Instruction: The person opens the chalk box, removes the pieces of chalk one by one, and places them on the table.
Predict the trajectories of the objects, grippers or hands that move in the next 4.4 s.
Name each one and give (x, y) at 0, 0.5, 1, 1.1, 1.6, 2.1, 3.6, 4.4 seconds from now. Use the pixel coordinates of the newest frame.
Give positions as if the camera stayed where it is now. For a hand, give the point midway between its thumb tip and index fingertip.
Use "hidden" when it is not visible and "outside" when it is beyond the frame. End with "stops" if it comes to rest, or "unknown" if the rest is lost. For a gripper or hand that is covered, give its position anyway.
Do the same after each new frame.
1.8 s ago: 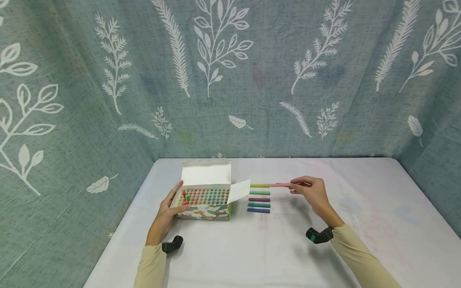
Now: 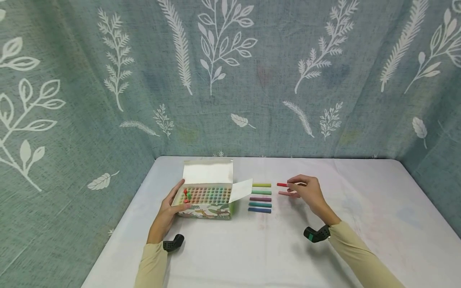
bright green chalk stick: (189, 197) (189, 197) (189, 197) (189, 197) (189, 197) (189, 197) (189, 195) (201, 186)
right hand: (278, 182) (250, 176) (221, 177) (215, 178) (194, 185) (180, 195) (177, 190) (196, 181)

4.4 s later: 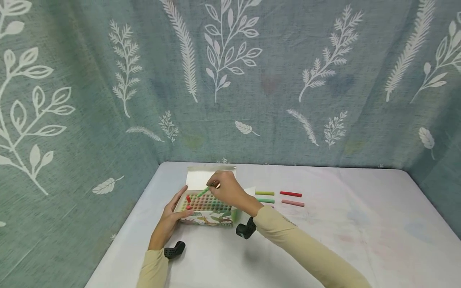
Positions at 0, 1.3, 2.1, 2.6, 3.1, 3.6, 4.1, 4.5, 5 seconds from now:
bright green chalk stick: (204, 192) (227, 181) (253, 179) (266, 184) (275, 190) (284, 197) (291, 205) (293, 208) (293, 209)
right hand: (200, 187) (228, 176) (254, 174) (267, 179) (276, 186) (286, 194) (290, 203) (293, 206) (294, 206)

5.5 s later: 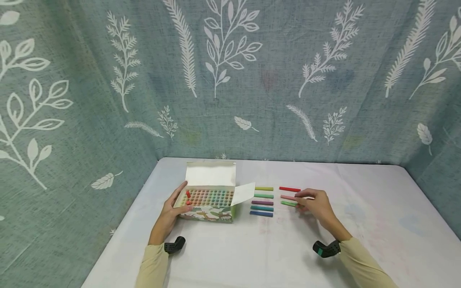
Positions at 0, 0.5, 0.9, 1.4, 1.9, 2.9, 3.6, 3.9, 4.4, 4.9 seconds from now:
red chalk stick: (188, 194) (188, 194) (188, 194) (188, 194) (188, 194) (188, 195) (190, 195) (190, 193) (193, 189) (204, 184)
right hand: (286, 196) (264, 188) (241, 183) (217, 182) (196, 184) (178, 196) (179, 188) (179, 188) (188, 181) (202, 178)

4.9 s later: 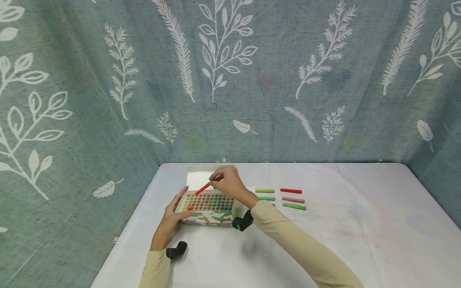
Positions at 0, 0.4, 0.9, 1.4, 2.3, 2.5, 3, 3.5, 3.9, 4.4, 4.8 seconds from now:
red chalk stick: (204, 188) (214, 182) (231, 179) (246, 177) (269, 183) (275, 185) (284, 193) (291, 205) (294, 212) stops
right hand: (201, 182) (213, 177) (230, 174) (246, 173) (271, 180) (276, 183) (286, 191) (291, 203) (294, 210) stops

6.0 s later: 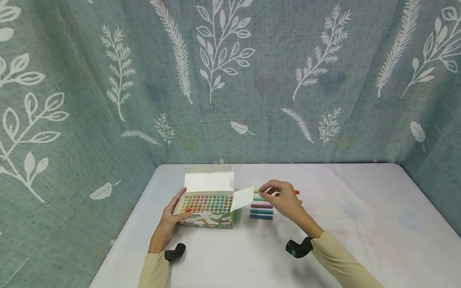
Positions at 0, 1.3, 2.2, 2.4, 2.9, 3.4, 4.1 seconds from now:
coral red chalk stick: (188, 210) (188, 210) (188, 210) (188, 210) (189, 207) (192, 202) (199, 199)
right hand: (251, 192) (192, 195) (176, 213) (177, 213) (175, 204) (182, 191) (194, 190)

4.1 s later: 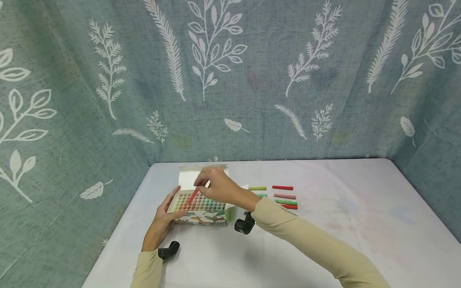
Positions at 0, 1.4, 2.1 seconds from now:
coral red chalk stick: (192, 197) (229, 190) (249, 192)
right hand: (188, 187) (228, 185) (252, 189)

